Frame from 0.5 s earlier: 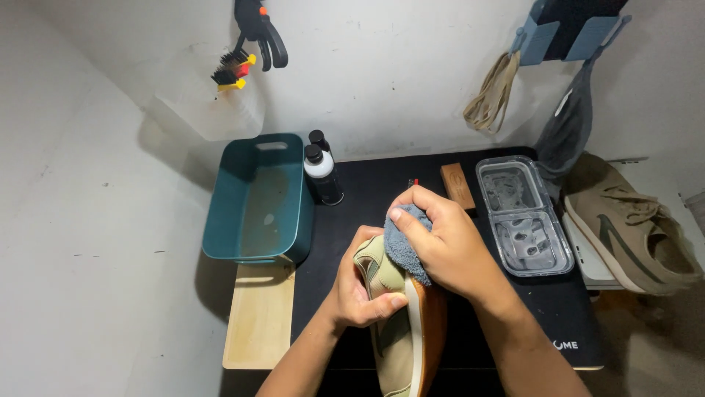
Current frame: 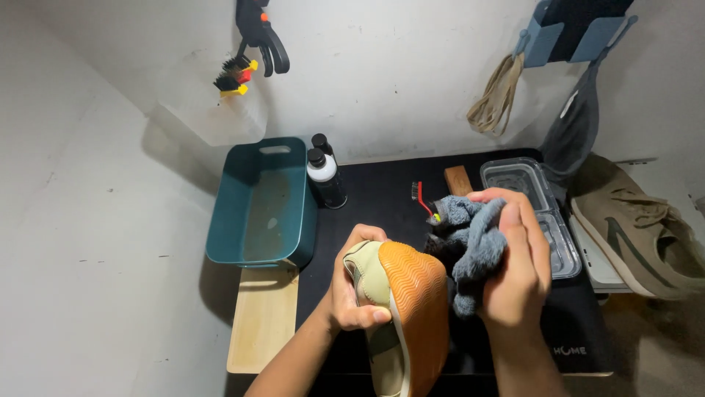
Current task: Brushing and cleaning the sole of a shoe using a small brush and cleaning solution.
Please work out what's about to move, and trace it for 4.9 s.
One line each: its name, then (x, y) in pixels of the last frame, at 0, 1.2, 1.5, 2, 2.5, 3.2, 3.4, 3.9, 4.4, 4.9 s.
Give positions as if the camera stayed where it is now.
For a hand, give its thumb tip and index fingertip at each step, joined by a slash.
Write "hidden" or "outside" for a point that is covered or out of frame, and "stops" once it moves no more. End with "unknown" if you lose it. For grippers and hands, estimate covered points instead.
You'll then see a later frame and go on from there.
beige-green sneaker with orange sole: (405, 320) (384, 319) (368, 298) (366, 299) (382, 310) (386, 301) (382, 298) (381, 291) (390, 284) (391, 281)
gray microfiber cloth: (468, 245) (422, 281) (385, 345) (394, 279) (412, 252) (415, 351) (411, 334) (412, 360) (439, 376) (430, 352)
left hand: (387, 311)/(385, 250) (383, 277)/(394, 242) (348, 243)/(364, 218) (360, 230)/(386, 223) (376, 238)/(384, 228) (364, 234)/(386, 234) (360, 229)/(383, 232) (355, 227)/(366, 227) (351, 226)/(364, 223) (353, 227)/(361, 218)
right hand: (494, 206)/(459, 206) (425, 305)/(418, 278) outside/(349, 369) (382, 279)/(360, 250) (381, 269)/(380, 247) outside/(381, 367) (382, 360)/(377, 336) (390, 373)/(392, 352) (429, 378)/(425, 359) (426, 352)/(428, 328)

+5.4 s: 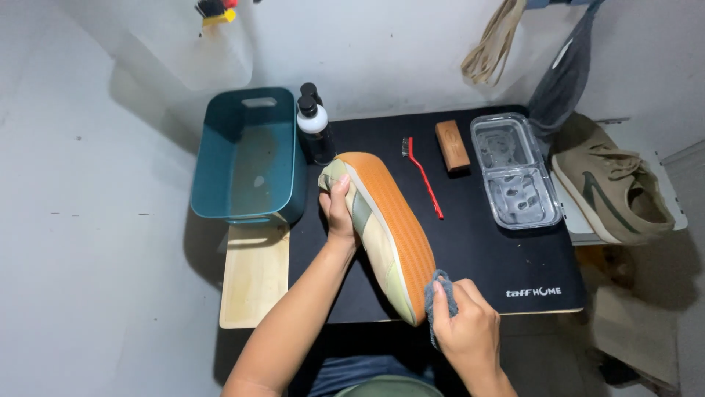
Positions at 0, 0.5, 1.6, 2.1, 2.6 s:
beige-green sneaker with orange sole: (384, 236) (355, 255) (320, 263) (327, 261) (410, 285)
gray microfiber cloth: (439, 300) (442, 143) (356, 127) stops
small red-handled brush: (423, 176) (423, 176) (418, 146) (427, 151) (427, 151)
left hand: (344, 180)/(355, 173) (322, 239)/(296, 201) (294, 276)/(264, 228) (328, 286)/(274, 226) (365, 378)/(397, 326)
right hand: (445, 287)/(448, 292) (469, 103)/(441, 105) (428, 156)/(426, 156) (406, 216)/(385, 192) (434, 327)/(434, 268)

